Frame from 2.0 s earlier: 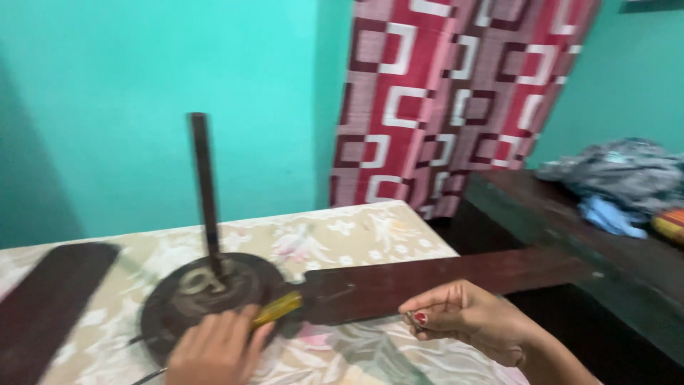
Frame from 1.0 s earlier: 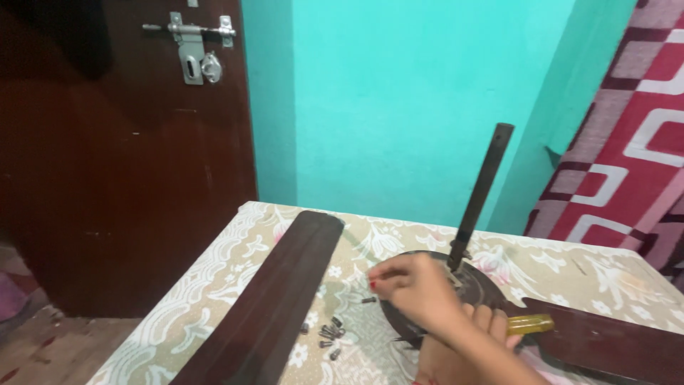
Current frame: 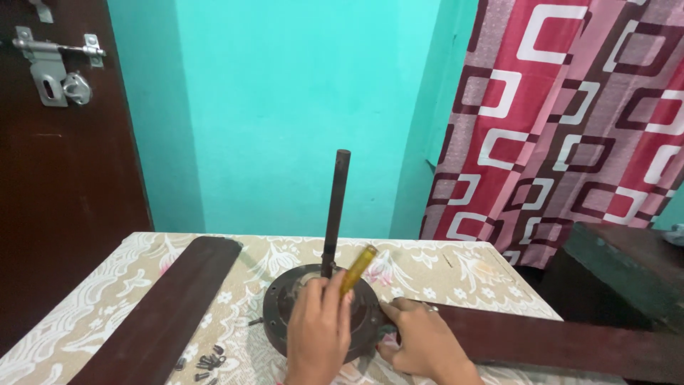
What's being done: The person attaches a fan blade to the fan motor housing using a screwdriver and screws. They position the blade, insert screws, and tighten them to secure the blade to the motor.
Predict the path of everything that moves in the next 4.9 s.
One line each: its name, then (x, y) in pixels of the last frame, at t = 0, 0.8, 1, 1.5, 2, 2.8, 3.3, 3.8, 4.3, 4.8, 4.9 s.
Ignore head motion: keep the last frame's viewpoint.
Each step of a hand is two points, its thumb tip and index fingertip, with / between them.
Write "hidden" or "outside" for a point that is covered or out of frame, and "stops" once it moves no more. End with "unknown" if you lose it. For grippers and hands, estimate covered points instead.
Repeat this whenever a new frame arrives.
yellow-handled screwdriver: (345, 284) (374, 238) (380, 236) (379, 236) (381, 240) (382, 239) (386, 240) (383, 241) (390, 242) stops
dark brown fan blade: (540, 342) (510, 351) (509, 352) (509, 353) (513, 356) (519, 357) (524, 360) (530, 357) (528, 338) (519, 318) (519, 318)
left hand: (346, 296)/(338, 272) (378, 241)/(363, 193) (386, 242)/(378, 191) (386, 236)/(370, 185) (390, 242)/(378, 191) (391, 232)/(383, 190) (397, 238)/(394, 192) (399, 239)/(390, 197) (394, 244)/(398, 196) (394, 246)/(397, 188) (396, 245)/(397, 190)
right hand: (382, 347)/(383, 302) (384, 337)/(386, 315) (384, 339)/(384, 314) (383, 336)/(392, 322) (381, 339)/(386, 316) (380, 357)/(381, 309) (393, 358)/(379, 309) (399, 361)/(379, 311) (385, 349)/(379, 309) (473, 315)/(540, 338) (473, 319)/(499, 327)

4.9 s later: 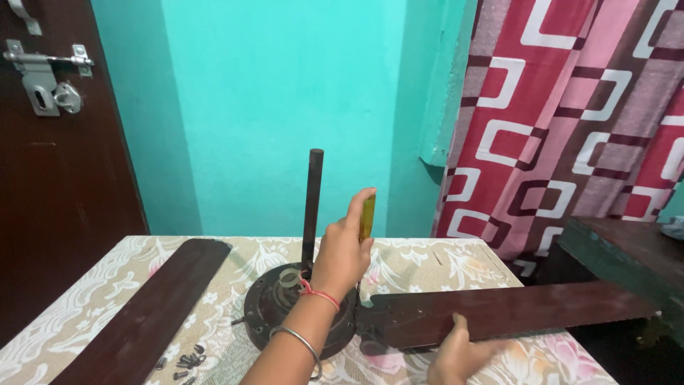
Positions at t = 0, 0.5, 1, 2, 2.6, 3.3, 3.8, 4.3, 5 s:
left hand: (372, 241)/(371, 187) (375, 243)/(366, 191) (370, 246)/(366, 185) (373, 247)/(371, 185) (373, 246)/(365, 185) (372, 245)/(359, 185) stops
right hand: (456, 313)/(484, 321) (409, 319)/(410, 308) stops

